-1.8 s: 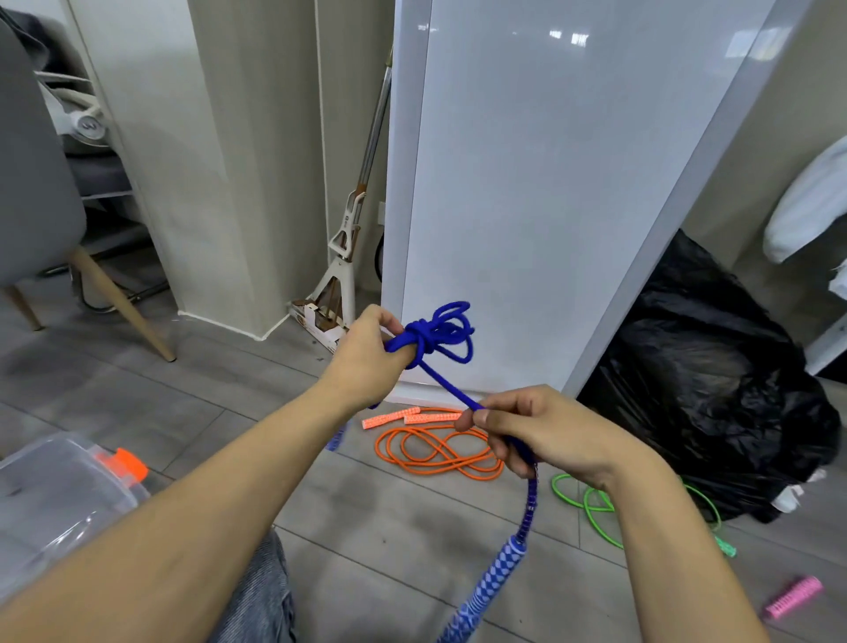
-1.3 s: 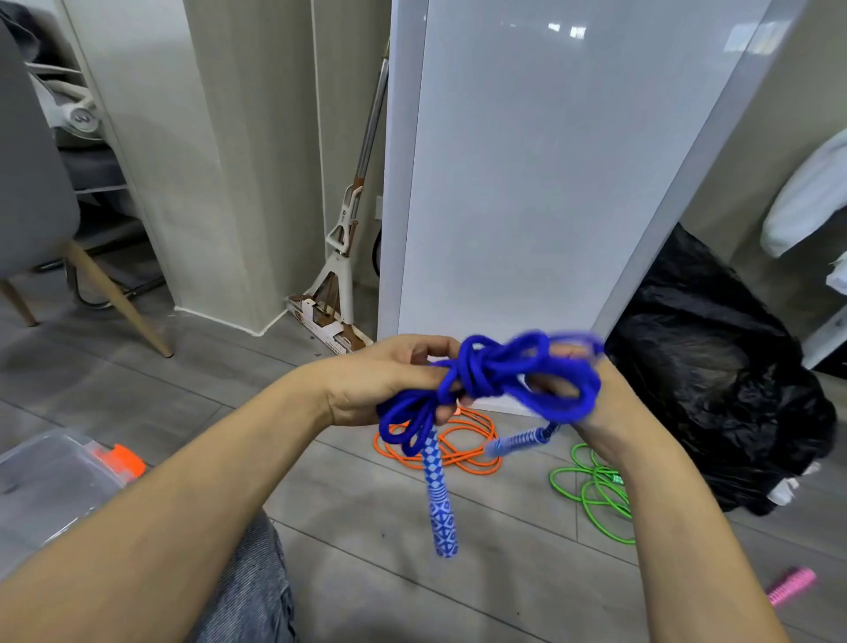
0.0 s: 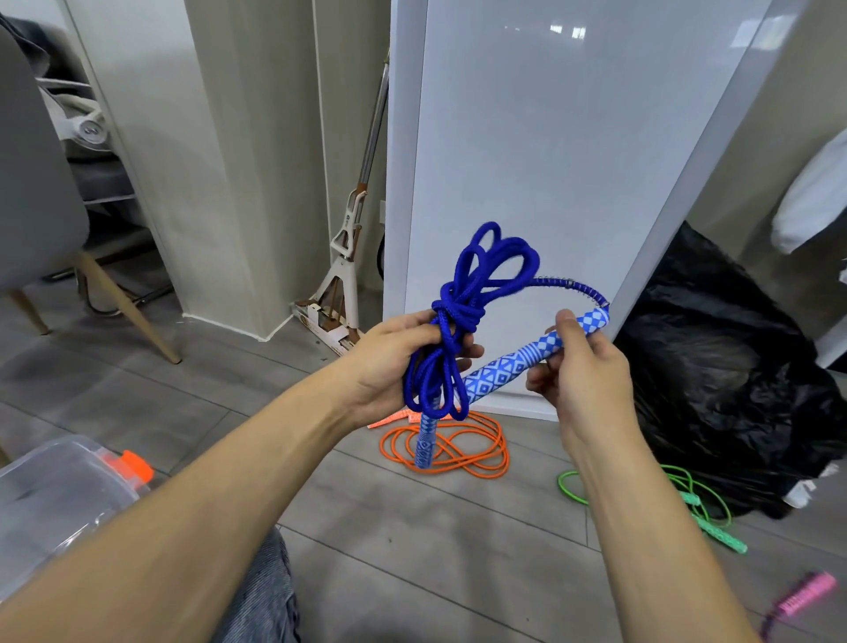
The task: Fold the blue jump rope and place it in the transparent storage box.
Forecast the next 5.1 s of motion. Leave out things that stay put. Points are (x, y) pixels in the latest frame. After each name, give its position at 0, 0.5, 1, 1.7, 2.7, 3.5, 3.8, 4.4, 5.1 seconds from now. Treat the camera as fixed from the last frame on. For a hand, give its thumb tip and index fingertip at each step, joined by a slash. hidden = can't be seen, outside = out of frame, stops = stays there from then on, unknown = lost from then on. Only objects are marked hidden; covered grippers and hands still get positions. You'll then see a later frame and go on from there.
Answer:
blue jump rope with patterned handles: (459, 318) (451, 310) (450, 317) (396, 319) (339, 323) (401, 353) (439, 363) (325, 376) (78, 499)
left hand: (450, 337)/(473, 326) (441, 310)/(467, 307) (434, 333)/(449, 321) (402, 301)/(404, 304) (338, 299)/(327, 299) (395, 335)/(407, 322) (429, 368)/(448, 324) (287, 410)/(302, 336) (39, 546)/outside
right hand: (562, 312)/(549, 336) (532, 330)/(524, 350) (467, 341)/(465, 369) (399, 378)/(450, 342) (388, 426)/(405, 416) (487, 414)/(481, 394) (498, 401)/(491, 378) (345, 410)/(351, 326) (108, 501)/(44, 472)

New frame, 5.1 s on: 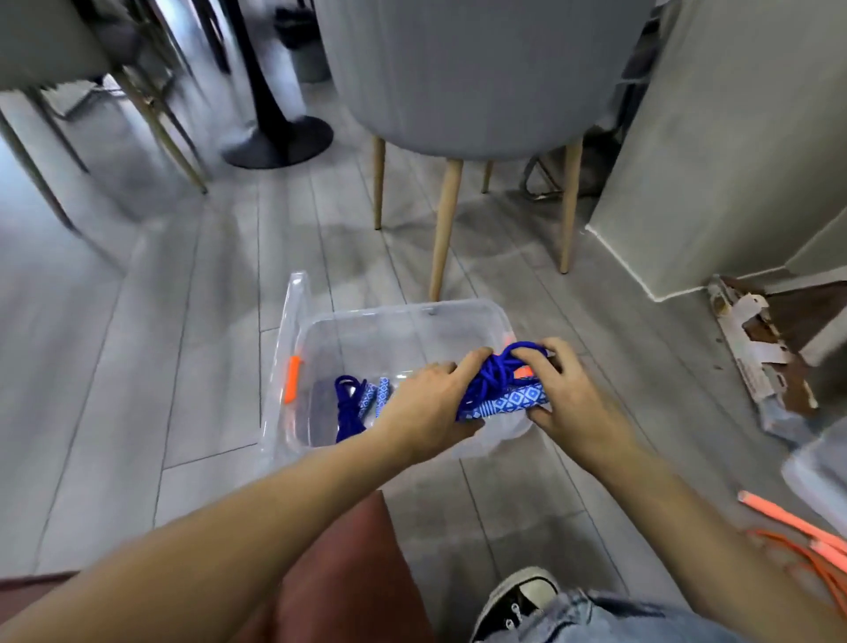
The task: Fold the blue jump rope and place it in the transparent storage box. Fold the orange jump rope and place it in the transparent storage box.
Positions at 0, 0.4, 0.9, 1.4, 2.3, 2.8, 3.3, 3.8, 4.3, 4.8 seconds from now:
blue jump rope with patterned handles: (503, 386) (413, 359) (407, 395) (385, 392) (405, 398) stops
orange jump rope: (802, 546) (802, 546) (802, 546) (802, 546) (802, 546) (802, 546) (802, 546) (804, 627) outside outside
left hand: (478, 415)/(480, 347) (416, 393)/(389, 365) (434, 438)/(453, 422) (412, 432)/(411, 420) (664, 452)/(680, 419) (820, 593)/(839, 574) (835, 593)/(826, 575) (810, 560)/(823, 546) (717, 570)/(736, 541) (776, 601)/(773, 605)
right hand: (526, 411)/(506, 354) (478, 396)/(473, 357) (479, 408)/(478, 381) (487, 406)/(486, 384) (739, 483)/(760, 435) outside outside outside outside outside

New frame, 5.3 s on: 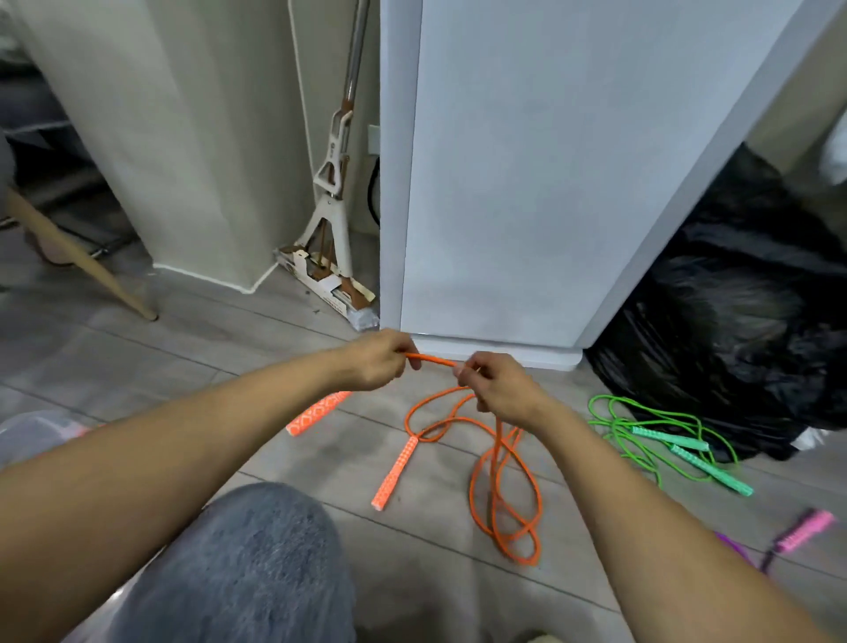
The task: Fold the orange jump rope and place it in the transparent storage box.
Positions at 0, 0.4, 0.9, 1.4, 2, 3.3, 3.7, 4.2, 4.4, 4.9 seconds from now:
orange jump rope: (479, 444) (483, 415) (479, 395) (461, 387) (445, 380) (453, 384) (438, 341) (415, 320) (437, 319) (435, 327)
left hand: (395, 361)/(417, 368) (472, 316)/(482, 352) (376, 275)/(393, 300) (438, 309)/(456, 324) (433, 293)/(449, 302) (496, 330)/(504, 357) (444, 288)/(448, 311) (422, 287)/(438, 294) (454, 299)/(470, 302) (457, 302)/(474, 318)
right hand: (455, 367)/(463, 384) (533, 313)/(529, 333) (617, 323)/(619, 343) (511, 327)/(482, 309) (463, 341)/(454, 341) (519, 309)/(515, 327) (531, 326)/(522, 345) (562, 300)/(553, 332) (500, 314)/(491, 340) (467, 342)/(456, 351)

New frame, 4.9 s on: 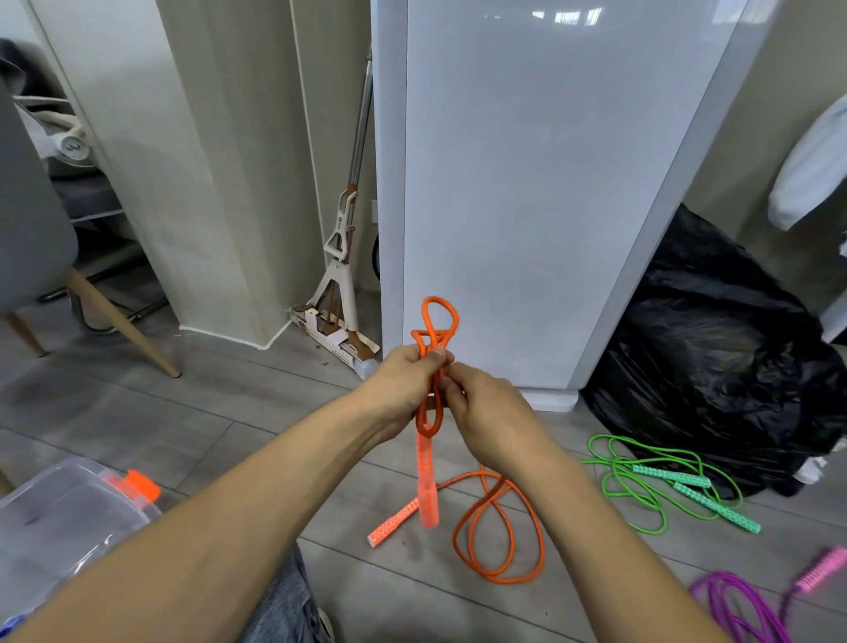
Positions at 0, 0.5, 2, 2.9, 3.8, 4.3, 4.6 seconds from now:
orange jump rope: (431, 374) (337, 338) (356, 323) (436, 386) (342, 335) (445, 371) (443, 380)
left hand: (435, 344)/(449, 356) (337, 318)/(344, 314) (359, 309)/(369, 318) (444, 354)/(457, 374) (351, 317)/(354, 317) (455, 347)/(460, 362) (460, 367)/(470, 385)
right hand: (442, 374)/(434, 383) (497, 410)/(506, 432) (520, 373)/(521, 399) (450, 373)/(446, 387) (514, 382)/(523, 405) (478, 355)/(486, 370) (472, 359)/(483, 364)

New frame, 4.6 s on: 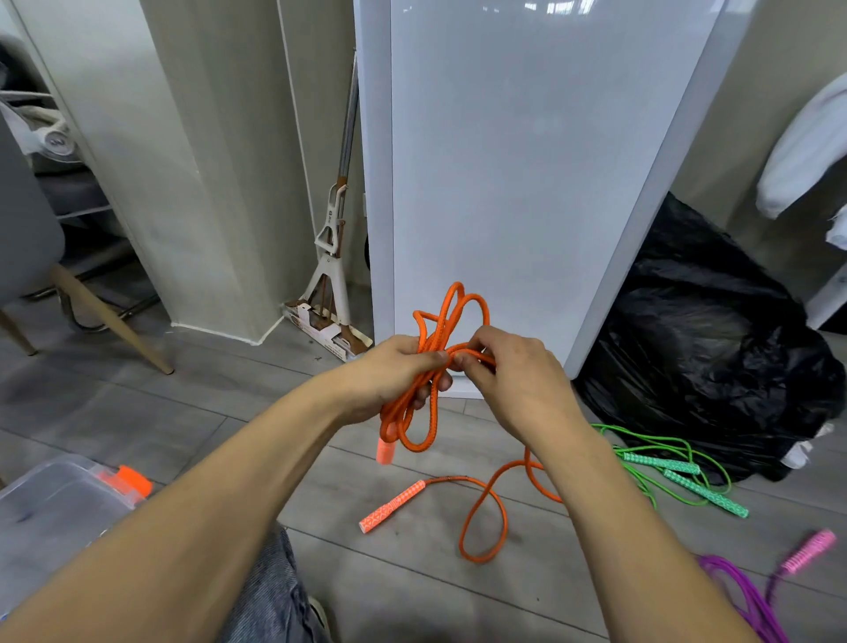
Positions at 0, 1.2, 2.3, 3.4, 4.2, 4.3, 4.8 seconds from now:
orange jump rope: (429, 369) (409, 349) (359, 329) (433, 369) (397, 335) (416, 343) (416, 346)
left hand: (445, 356)/(455, 374) (423, 335)/(431, 343) (366, 308)/(368, 311) (451, 364)/(458, 368) (403, 327)/(414, 329) (420, 334)/(432, 337) (419, 336)/(430, 329)
right hand: (456, 347)/(468, 352) (493, 330)/(481, 356) (437, 410)/(441, 438) (462, 348)/(472, 366) (477, 331)/(471, 357) (457, 339)/(452, 362) (430, 359)/(432, 387)

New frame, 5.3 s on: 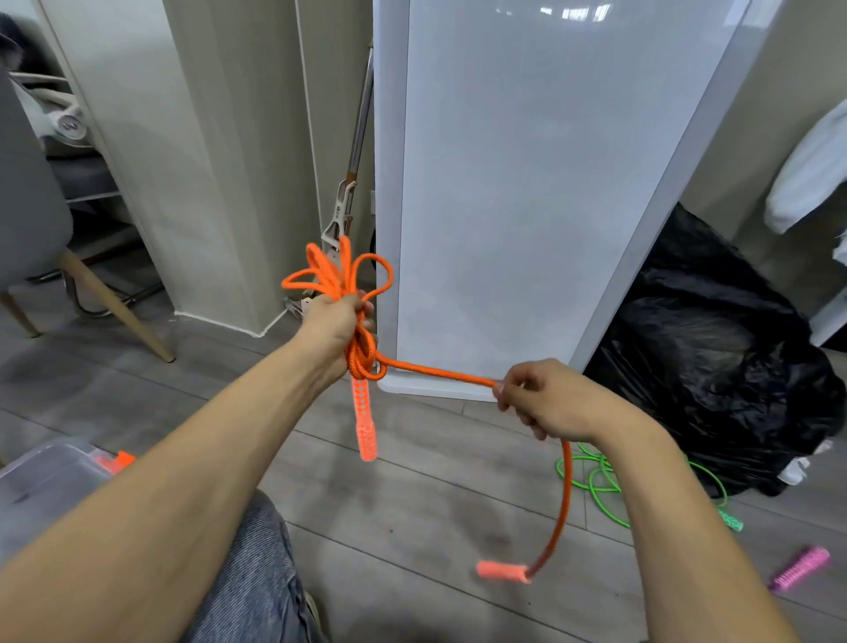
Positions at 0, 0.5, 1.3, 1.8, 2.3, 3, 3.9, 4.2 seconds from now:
orange jump rope: (352, 310) (437, 348) (442, 396) (461, 331) (422, 319) (469, 332) (470, 342) (421, 306)
left hand: (362, 312)/(365, 304) (448, 349)/(457, 341) (418, 390)/(444, 376) (461, 346)/(466, 352) (410, 309)/(410, 311) (463, 332)/(453, 325) (459, 350)/(451, 335) (419, 308)/(405, 295)
right hand: (493, 387)/(502, 411) (468, 351)/(472, 370) (532, 316)/(528, 316) (499, 364)/(490, 367) (436, 387)/(423, 396) (485, 340)/(475, 351) (489, 348)/(488, 375) (481, 386)/(481, 407)

